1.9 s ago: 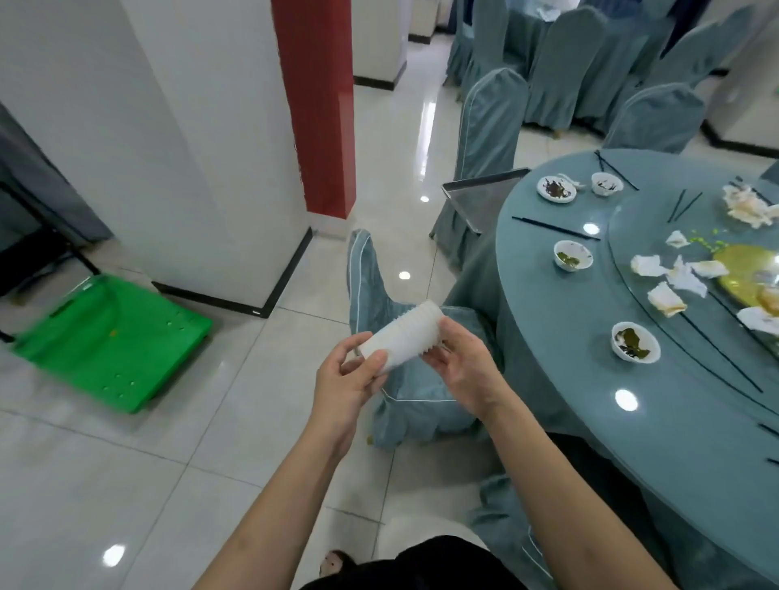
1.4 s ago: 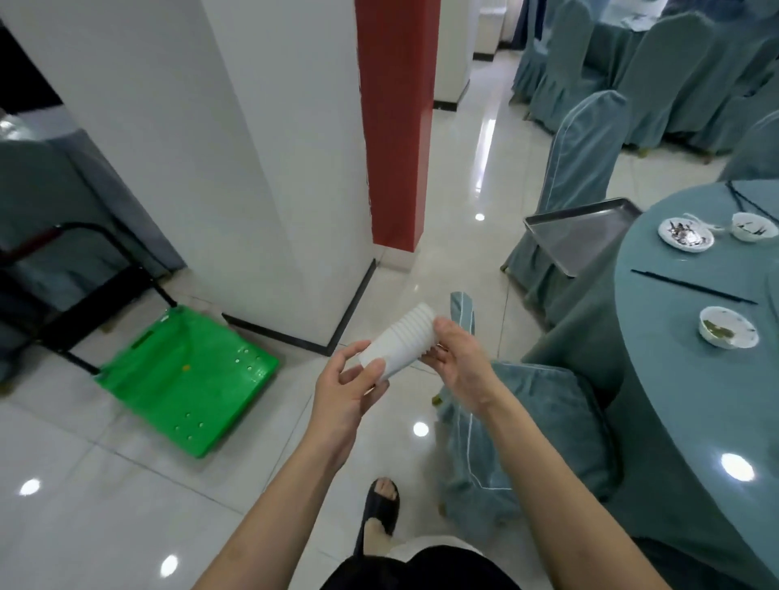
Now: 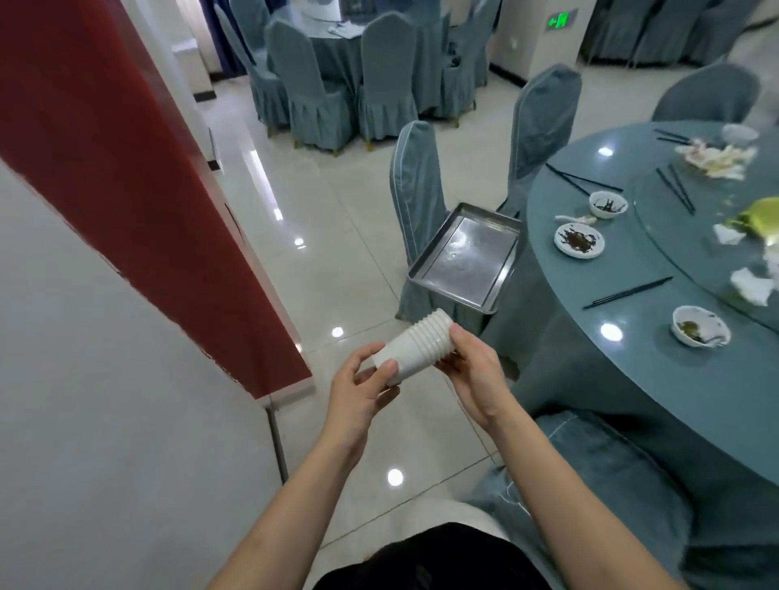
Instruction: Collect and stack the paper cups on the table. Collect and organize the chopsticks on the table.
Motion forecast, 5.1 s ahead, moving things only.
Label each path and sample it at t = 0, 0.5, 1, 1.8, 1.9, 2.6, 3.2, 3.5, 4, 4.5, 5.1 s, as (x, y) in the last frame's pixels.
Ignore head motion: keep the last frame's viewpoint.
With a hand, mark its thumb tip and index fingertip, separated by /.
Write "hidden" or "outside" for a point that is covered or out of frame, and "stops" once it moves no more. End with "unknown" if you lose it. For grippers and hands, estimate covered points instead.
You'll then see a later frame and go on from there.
stack of white paper cups: (414, 347) (449, 263) (527, 241) (608, 207) (612, 209) (644, 233) (632, 245) stops
left hand: (394, 361)/(386, 348) (436, 254)/(432, 247) (514, 222)/(513, 218) (591, 187)/(599, 184) (595, 188)/(603, 186) (642, 201)/(637, 218) (625, 227)/(626, 237) (624, 224)/(624, 230) (608, 232)/(609, 235) (587, 240)/(593, 242) (580, 233)/(585, 235)
right hand: (450, 329)/(438, 327) (482, 245)/(469, 251) (565, 225)/(551, 232) (635, 182)/(629, 195) (636, 183)/(634, 196) (645, 219)/(666, 220) (635, 230)/(654, 226) (632, 229)/(653, 229) (638, 273)/(640, 281) (621, 288)/(622, 291) (622, 282)/(626, 284)

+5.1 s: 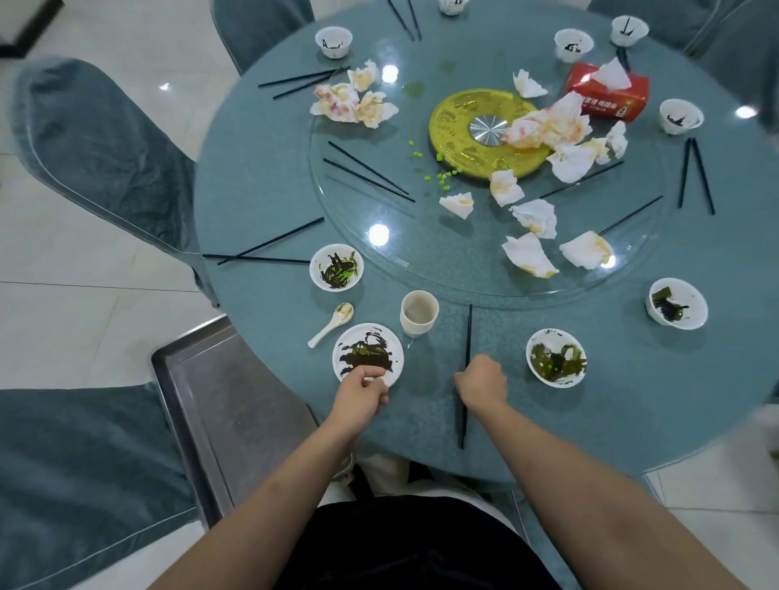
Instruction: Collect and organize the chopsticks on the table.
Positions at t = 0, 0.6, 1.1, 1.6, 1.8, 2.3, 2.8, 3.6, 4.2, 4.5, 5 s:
pair of black chopsticks: (466, 377) (451, 358) (382, 319) (303, 335) (275, 350) (163, 468) outside outside outside outside outside
left hand: (379, 385)/(384, 375) (370, 383)/(381, 375) (337, 368)/(345, 382) (254, 400)/(275, 400) (233, 425)/(257, 419) (147, 556)/(171, 543) outside outside outside outside outside
right hand: (463, 377)/(469, 379) (445, 363)/(445, 359) (364, 343)/(367, 337) (306, 306)/(303, 314) (276, 329)/(273, 337) (160, 443)/(162, 449) outside outside outside outside outside

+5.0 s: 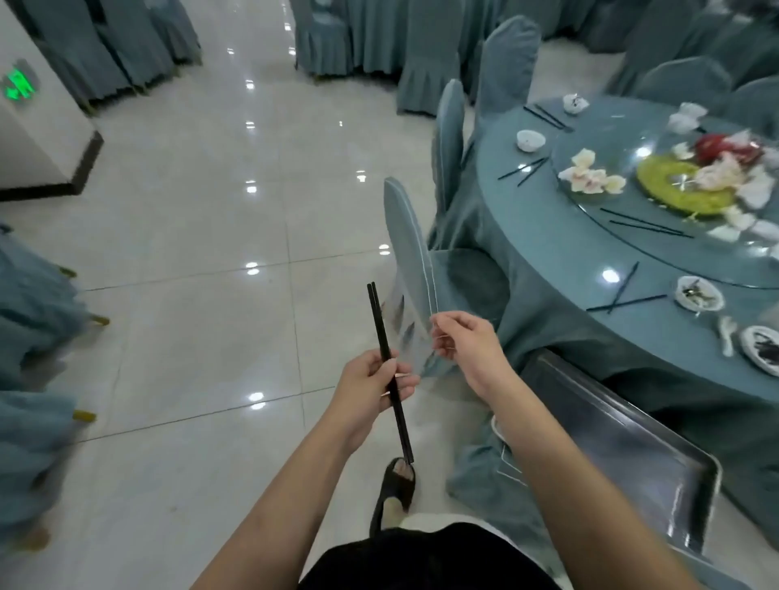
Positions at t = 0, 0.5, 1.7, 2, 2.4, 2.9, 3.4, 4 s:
pair of black chopsticks: (391, 372) (444, 287) (559, 240) (575, 236) (579, 239) (576, 230) (588, 208) (583, 186)
pair of black chopsticks: (624, 294) (624, 294) (624, 294) (624, 299) (628, 300) (620, 281) (587, 223) hidden
left hand: (391, 365)/(397, 359) (447, 281)/(451, 277) (564, 235)/(567, 238) (580, 233)/(583, 233) (584, 237)/(586, 237) (582, 225)/(585, 226) (596, 201)/(598, 208) (586, 181)/(589, 178)
right hand: (438, 321)/(430, 325) (505, 268)/(498, 268) (619, 285)/(617, 287) (614, 292)/(624, 305) (614, 305)/(612, 306) (607, 281)/(608, 282) (596, 222)/(595, 221) (610, 201)/(597, 205)

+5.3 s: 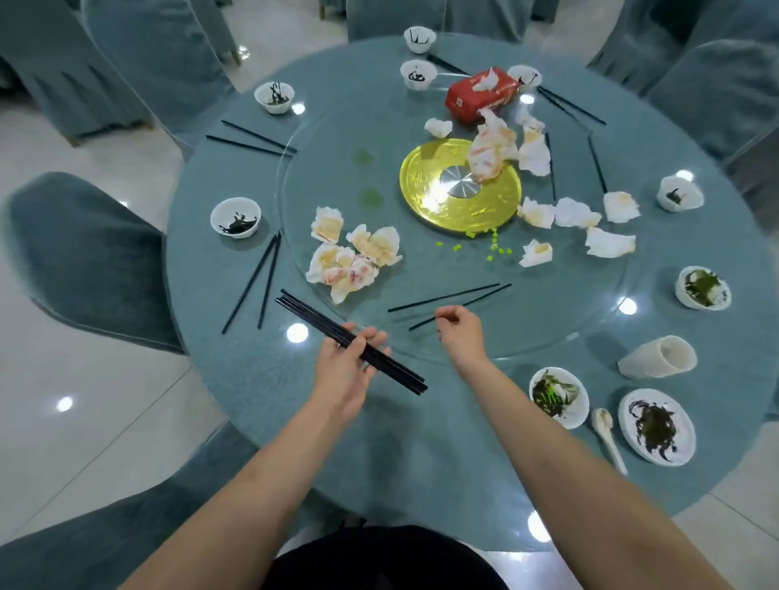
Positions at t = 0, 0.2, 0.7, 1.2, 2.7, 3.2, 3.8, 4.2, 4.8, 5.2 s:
pair of black chopsticks: (352, 342) (359, 342) (364, 341) (360, 349) (247, 485) (249, 541) outside outside outside outside
left hand: (361, 341)/(356, 330) (367, 342)/(363, 331) (372, 339)/(368, 330) (367, 349)/(362, 335) (254, 465)/(259, 460) (245, 527)/(249, 513) outside outside outside outside
right hand: (442, 324)/(433, 318) (462, 318)/(446, 308) (460, 312)/(449, 307) (451, 312)/(452, 308) (284, 461)/(275, 469) (375, 527)/(362, 525) outside outside outside outside

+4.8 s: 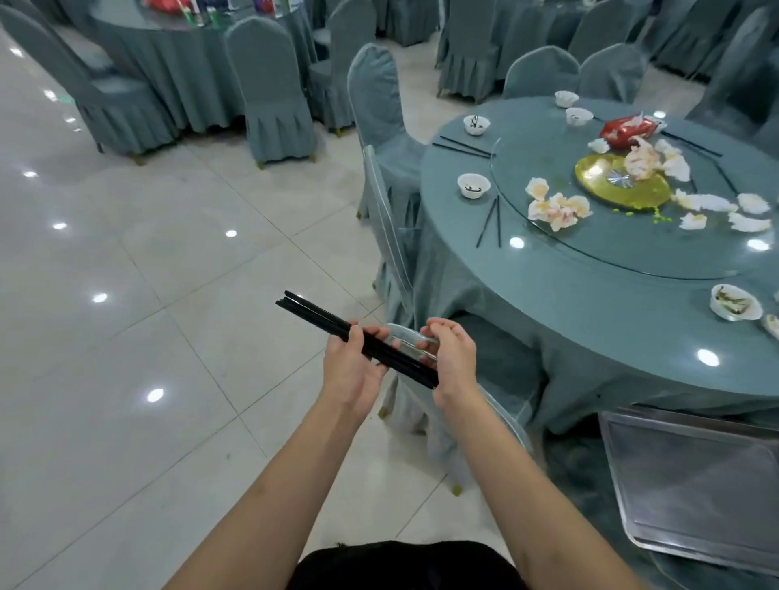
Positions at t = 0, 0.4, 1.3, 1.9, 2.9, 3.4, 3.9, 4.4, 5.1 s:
pair of black chopsticks: (359, 341) (294, 301) (299, 177) (355, 138) (433, 164) (438, 171) (443, 171) (440, 172) (444, 167)
pair of black chopsticks: (493, 221) (493, 221) (493, 221) (493, 221) (493, 221) (494, 216) (488, 222) (486, 218) (473, 174)
left hand: (359, 327)/(363, 324) (292, 292)/(295, 287) (302, 167)/(303, 164) (359, 131)/(359, 125) (436, 162)/(438, 159) (440, 169)/(443, 167) (446, 168)/(450, 166) (444, 169)/(447, 165) (453, 160)/(452, 161)
right hand: (431, 328)/(426, 324) (368, 285)/(364, 279) (357, 180)/(355, 177) (396, 157)/(395, 152) (481, 215)/(487, 216) (488, 231)/(498, 229) (486, 237)/(484, 238) (482, 233)/(480, 233) (469, 176)/(468, 179)

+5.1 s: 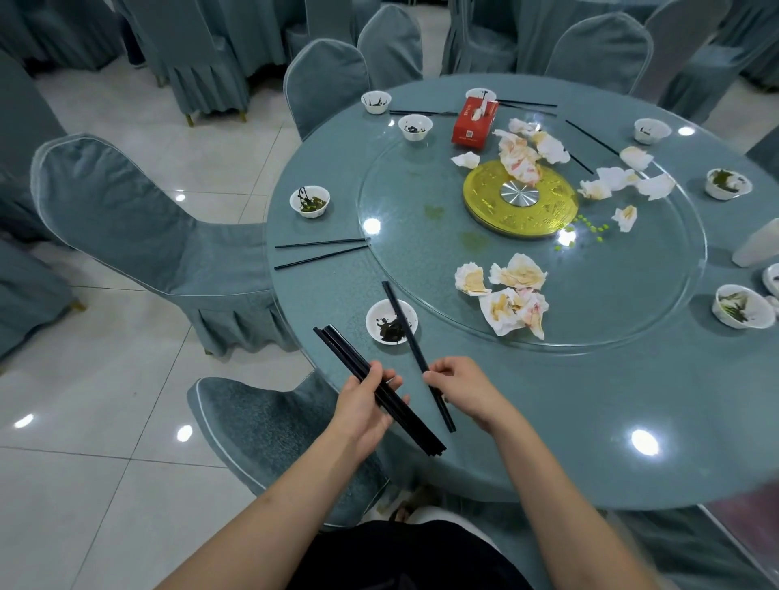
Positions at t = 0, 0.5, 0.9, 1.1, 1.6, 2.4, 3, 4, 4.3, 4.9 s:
pair of black chopsticks: (380, 391) (350, 384) (275, 388) (215, 397) (81, 401) (60, 266) (112, 201) (203, 172) (215, 170) (225, 173)
left hand: (383, 366)/(383, 369) (357, 370)/(353, 367) (285, 378)/(278, 370) (224, 386)/(217, 378) (94, 390)/(87, 385) (67, 259)/(55, 252) (120, 196)/(108, 187) (211, 171)/(209, 165) (221, 169)/(221, 164) (233, 173)/(229, 165)
right hand: (425, 375)/(423, 378) (372, 401)/(373, 396) (322, 383)/(320, 383) (277, 384)/(271, 384) (148, 381)/(143, 374) (129, 253)/(125, 249) (166, 208)/(164, 203) (291, 238)/(312, 265) (297, 246)/(314, 262) (299, 256)/(304, 259)

